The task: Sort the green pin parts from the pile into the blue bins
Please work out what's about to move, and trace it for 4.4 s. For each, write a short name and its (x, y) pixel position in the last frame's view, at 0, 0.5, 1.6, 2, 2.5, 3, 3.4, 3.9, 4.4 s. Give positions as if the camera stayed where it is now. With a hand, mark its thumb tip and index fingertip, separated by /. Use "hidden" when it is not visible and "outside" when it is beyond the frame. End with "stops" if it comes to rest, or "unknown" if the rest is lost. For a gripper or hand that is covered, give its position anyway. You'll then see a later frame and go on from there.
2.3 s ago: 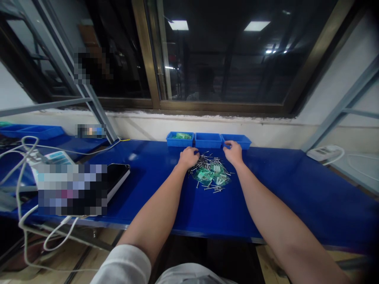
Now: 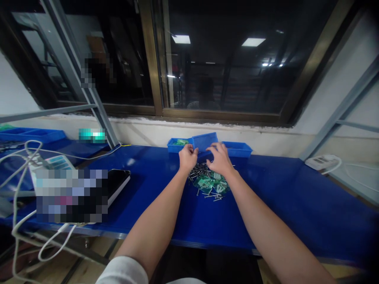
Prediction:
empty blue plastic bin: (205, 143) (214, 149) (208, 146) (206, 145) (211, 148) stops
right hand: (209, 160)/(208, 150) (208, 164)/(204, 155) (233, 142)/(233, 141) (216, 153)/(219, 138) (217, 153)/(221, 153) (217, 153)/(220, 152) (214, 152)/(217, 149) (211, 159)/(213, 154) (206, 166)/(203, 165)

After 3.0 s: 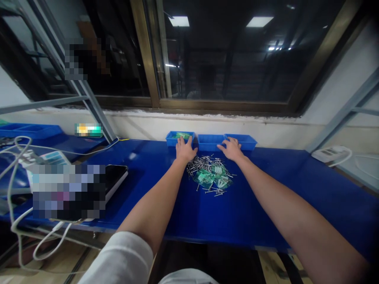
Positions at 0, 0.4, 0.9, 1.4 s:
left hand: (196, 148)/(190, 137) (195, 145)/(191, 141) (201, 150)/(198, 144) (203, 155)/(206, 157)
right hand: (218, 146)/(221, 145) (215, 145)/(218, 141) (212, 152)/(214, 147) (207, 160)/(203, 158)

